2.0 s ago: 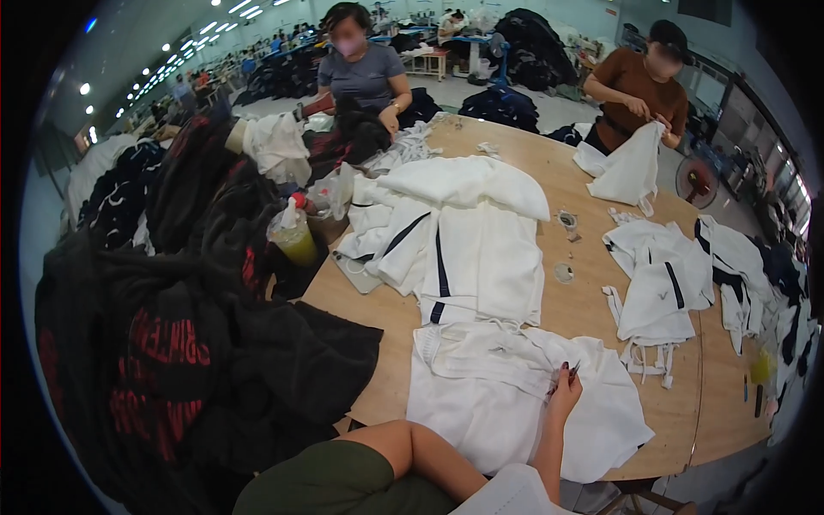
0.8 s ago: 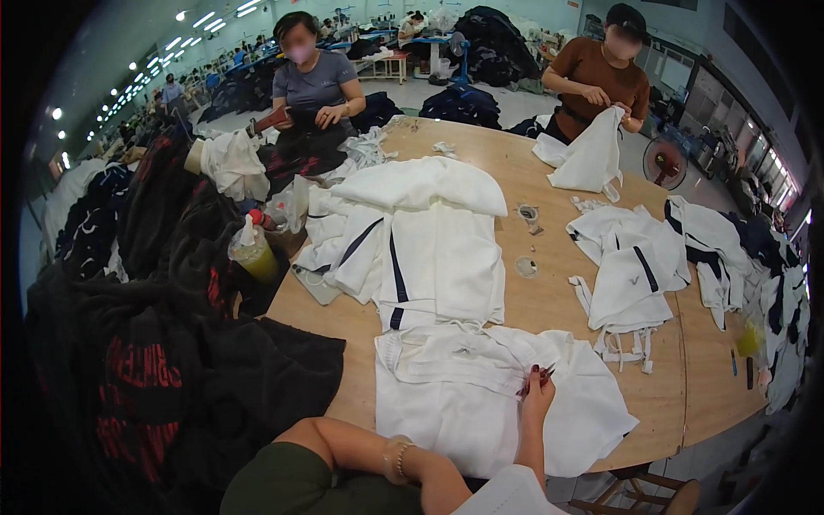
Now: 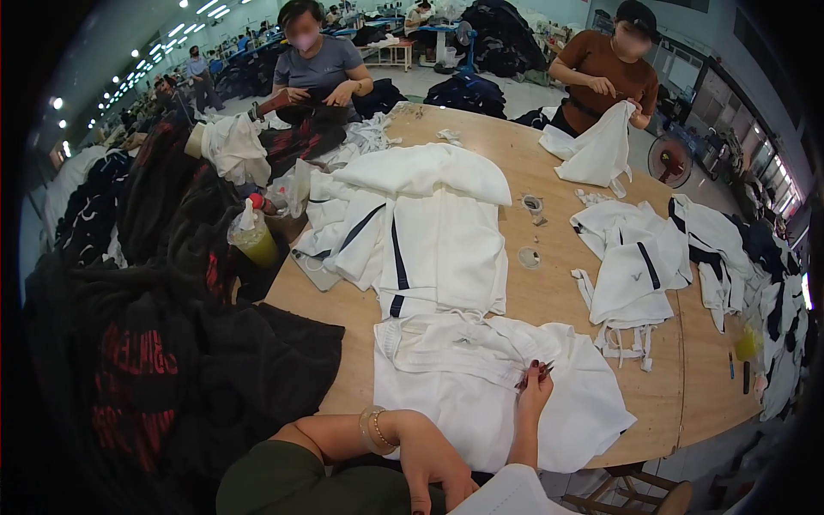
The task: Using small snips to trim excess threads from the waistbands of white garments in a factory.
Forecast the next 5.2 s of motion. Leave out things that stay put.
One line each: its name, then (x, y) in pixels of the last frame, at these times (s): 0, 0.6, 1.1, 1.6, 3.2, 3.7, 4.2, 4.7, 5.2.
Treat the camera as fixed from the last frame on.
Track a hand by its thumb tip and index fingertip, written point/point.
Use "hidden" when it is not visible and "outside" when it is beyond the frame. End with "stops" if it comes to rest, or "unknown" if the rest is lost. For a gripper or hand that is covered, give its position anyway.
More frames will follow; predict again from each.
small red-handled thread snips: (543, 372) (542, 373) (495, 378) (507, 380) (547, 358) (551, 349) (497, 362) (514, 353) (512, 345)
left hand: outside (445, 485)/(466, 495) (450, 376)/(460, 381) (472, 356)/(478, 356) (472, 331)/(482, 334) (469, 329)/(480, 332) (461, 351)/(471, 356) (488, 373)/(485, 356) (482, 356)/(486, 351)
right hand: (533, 363)/(529, 373) (532, 367)/(528, 375) (496, 381)/(494, 368) (500, 377)/(502, 375) (530, 350)/(538, 331) (536, 333)/(534, 326) (493, 358)/(490, 348) (499, 357)/(498, 361) (499, 356)/(502, 353)

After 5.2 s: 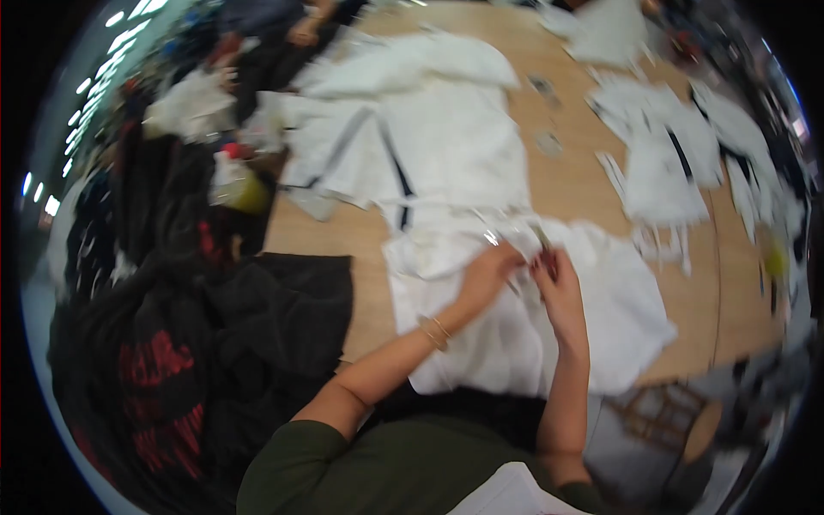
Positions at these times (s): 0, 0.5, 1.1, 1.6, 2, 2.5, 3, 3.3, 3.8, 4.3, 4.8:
small red-handled thread snips: (546, 251) (553, 273) (552, 269) (548, 266) (577, 272) (537, 265) (566, 271) (561, 278) (574, 290) (568, 284) (545, 274)
white shorts with elastic waistband: (500, 303) (517, 305) (517, 303) (516, 302) (514, 302) (512, 304) stops
left hand: (513, 264)/(517, 259) (514, 253)/(517, 249) (517, 249)/(519, 245) (520, 251)/(520, 249) (480, 268)/(488, 257) (502, 256)/(502, 251) (516, 295)/(526, 258) (520, 294)/(527, 256) (523, 307)/(530, 262) (524, 309)/(529, 265) (522, 294)/(517, 260)
right hand: (533, 266)/(536, 262) (553, 279)/(561, 269) (549, 276)/(558, 269) (545, 273)/(552, 266) (570, 274)/(574, 269) (524, 269)/(524, 261) (555, 268)/(554, 259) (548, 273)/(547, 263) (567, 299)/(578, 290) (562, 290)/(575, 280) (532, 266)/(530, 269)

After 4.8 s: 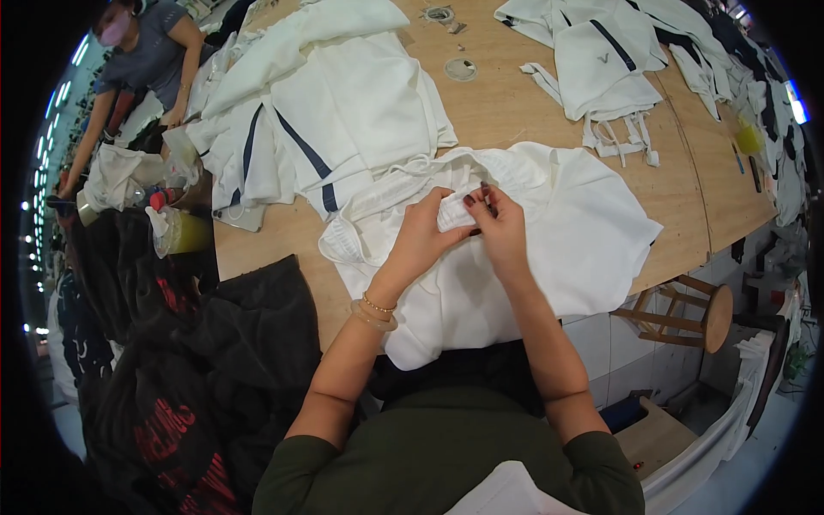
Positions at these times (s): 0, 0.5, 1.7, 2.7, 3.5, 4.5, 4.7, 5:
small red-handled thread snips: (488, 201) (513, 192) (526, 202) (520, 193) stops
white shorts with elastic waistband: (469, 250) (465, 245) (478, 232) stops
left hand: (471, 231)/(454, 196) (474, 219)/(469, 196) (465, 483)/(464, 477) (584, 475)/(581, 462) (671, 502)/(666, 494) outside unknown
right hand: (471, 198)/(469, 202) (487, 199)/(489, 199) (520, 212)/(526, 187) (422, 189)/(425, 185) (258, 194)/(252, 184) (204, 205)/(192, 196) (230, 219)/(228, 204) (287, 252)/(292, 243)

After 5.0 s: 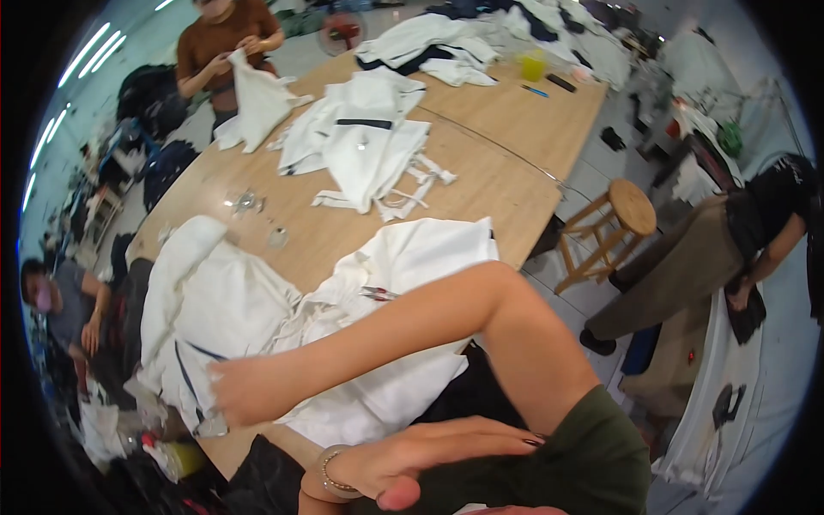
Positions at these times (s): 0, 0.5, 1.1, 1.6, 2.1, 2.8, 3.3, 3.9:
small red-handled thread snips: (379, 294) (379, 294) (379, 294) (402, 288) (382, 287) (369, 320) (346, 334) (363, 311)
white shorts with elastic waistband: (367, 335) (367, 335) (367, 335) (367, 335) (377, 352) stops
left hand: outside/(513, 456) (529, 414)/(523, 424) (529, 469)/(536, 467) (409, 417)/(412, 416) (349, 342)/(321, 324) (357, 363)/(335, 335) (356, 356)/(326, 324) (353, 348)/(322, 320)
right hand: (249, 414)/(250, 408) (365, 333)/(363, 330) (371, 355)/(369, 349) (409, 293)/(412, 282) (386, 293)/(387, 288) (366, 332)/(380, 321) (348, 340)/(347, 329) (351, 322)/(351, 317)

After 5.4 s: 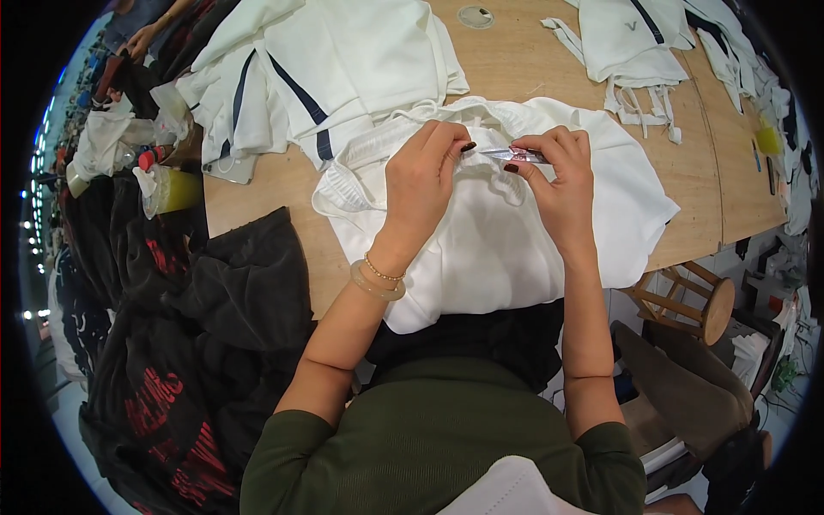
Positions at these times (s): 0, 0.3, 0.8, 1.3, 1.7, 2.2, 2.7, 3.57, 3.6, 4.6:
small red-handled thread snips: (515, 154) (512, 155) (517, 148) (533, 161) (529, 154) (533, 157) (533, 159) (508, 151) stops
left hand: (461, 143)/(461, 141) (462, 143)/(460, 142) (445, 143)/(446, 127) (481, 158)/(477, 152) (473, 150)/(469, 144) (473, 146)/(467, 139) (473, 147)/(469, 141) (455, 135)/(461, 134) (453, 135)/(460, 135) (459, 174)/(466, 171)
right hand: (512, 165)/(519, 148) (508, 165)/(513, 148) (513, 159)/(520, 143) (532, 171)/(535, 156) (526, 166)/(527, 150) (526, 166)/(529, 150) (527, 169)/(530, 153) (505, 160)/(509, 146) (503, 161)/(507, 147) (509, 167)/(513, 146)

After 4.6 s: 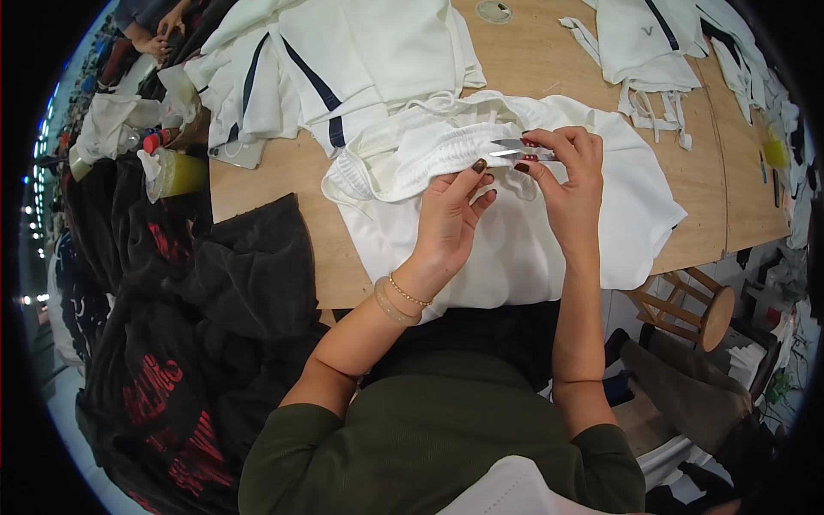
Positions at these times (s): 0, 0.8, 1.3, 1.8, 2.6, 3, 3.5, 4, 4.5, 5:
small red-handled thread snips: (525, 151) (520, 190) (544, 151) (537, 168) (543, 153) (538, 152) (529, 153) (531, 153) (553, 143) (578, 138)
left hand: (473, 167)/(479, 165) (476, 167)/(477, 158) (467, 152)/(476, 150) (473, 147)/(479, 156) (469, 151)/(479, 159) (471, 135)/(482, 132) (472, 138)/(479, 133) (472, 143)/(477, 135) (478, 141)/(487, 134) (475, 144)/(484, 136)
right hand: (523, 163)/(529, 142) (501, 168)/(502, 149) (551, 158)/(554, 147) (532, 179)/(548, 163) (538, 159)/(552, 151) (533, 164)/(552, 150) (530, 165)/(545, 149) (533, 164)/(549, 150) (527, 163)/(545, 140) (541, 139)/(547, 131)

